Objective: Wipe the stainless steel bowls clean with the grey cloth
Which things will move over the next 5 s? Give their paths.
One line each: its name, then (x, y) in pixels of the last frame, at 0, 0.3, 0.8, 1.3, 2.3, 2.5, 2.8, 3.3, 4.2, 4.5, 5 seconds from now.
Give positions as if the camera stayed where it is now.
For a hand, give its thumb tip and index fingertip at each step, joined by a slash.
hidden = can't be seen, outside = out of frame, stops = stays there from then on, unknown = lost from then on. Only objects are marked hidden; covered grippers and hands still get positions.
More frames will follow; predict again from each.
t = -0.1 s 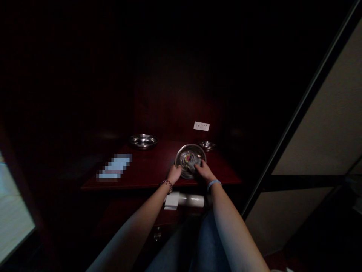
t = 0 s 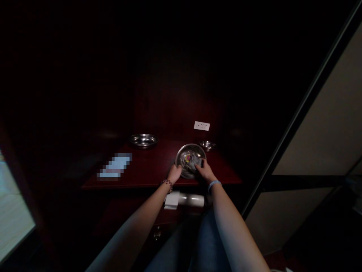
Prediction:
stainless steel bowl with sticker: (191, 161) (191, 160) (191, 161) (192, 160) (187, 157) (187, 156) (185, 155) (189, 157) (192, 161) stops
grey cloth: (196, 162) (195, 159) (189, 169) (190, 160) (182, 159) (181, 160) (179, 161) (183, 162) (191, 167) (194, 163) (192, 167)
left hand: (180, 166)/(184, 165) (181, 166)/(185, 165) (181, 164)/(185, 166) (181, 157)/(185, 165) (177, 155)/(181, 161) (175, 155)/(180, 162) (174, 154)/(180, 161) (176, 154)/(181, 158) (181, 156)/(184, 162) stops
right hand: (196, 165)/(199, 158) (197, 163)/(193, 158) (190, 172)/(188, 169) (192, 162)/(189, 159) (182, 166)/(181, 162) (183, 165)/(181, 163) (180, 166)/(180, 159) (186, 168)/(184, 158) (191, 168)/(192, 169) (194, 168)/(194, 163) (190, 172)/(189, 168)

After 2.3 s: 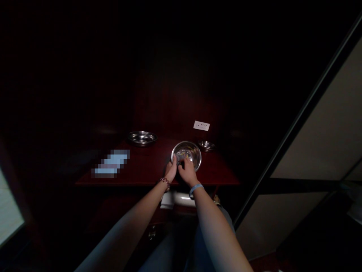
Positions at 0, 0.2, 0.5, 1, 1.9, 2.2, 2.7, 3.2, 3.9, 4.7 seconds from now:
grey cloth: (181, 159) (180, 159) (178, 160) (182, 162) (190, 167) (193, 163) (190, 167) (186, 169) (184, 168) (182, 170)
right hand: (181, 165)/(179, 161) (182, 165)/(179, 163) (178, 166)/(179, 158) (184, 168)/(182, 157) (189, 168)/(190, 169) (192, 168)/(193, 164) (188, 172)/(188, 168) (187, 174)/(183, 168) stops

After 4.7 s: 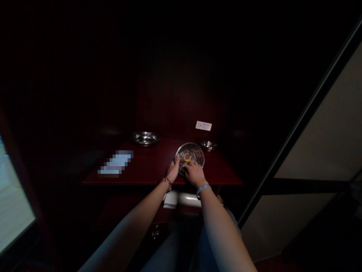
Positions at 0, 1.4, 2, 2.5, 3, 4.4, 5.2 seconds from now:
stainless steel bowl with sticker: (189, 159) (182, 152) (183, 150) (186, 147) (186, 154) (183, 162) (182, 163)
grey cloth: (184, 170) (211, 168) (211, 168) (211, 168) (211, 168) (206, 167) (202, 157)
left hand: (179, 155)/(183, 160) (171, 154)/(176, 156) (170, 153)/(179, 153) (166, 154)/(177, 152) (170, 154)/(177, 152) (169, 157)/(171, 161) (171, 157)/(172, 161)
right hand: (186, 172)/(184, 168) (193, 170)/(186, 162) (186, 167)/(182, 164) (187, 162)/(182, 159) (200, 150)/(196, 149) (207, 169)/(207, 166) (203, 160)/(203, 157)

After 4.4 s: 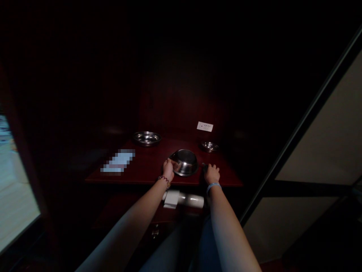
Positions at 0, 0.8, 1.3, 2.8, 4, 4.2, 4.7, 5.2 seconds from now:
grey cloth: (207, 168) (203, 158) (200, 161) (180, 158) (199, 153) (191, 150) (187, 156) (190, 156)
right hand: (208, 170)/(208, 167) (204, 161)/(204, 158) (199, 162)/(202, 162) (185, 165)/(181, 158) (200, 157)/(199, 151) (195, 156)/(192, 149) (194, 162)/(187, 154) (196, 164)/(191, 157)

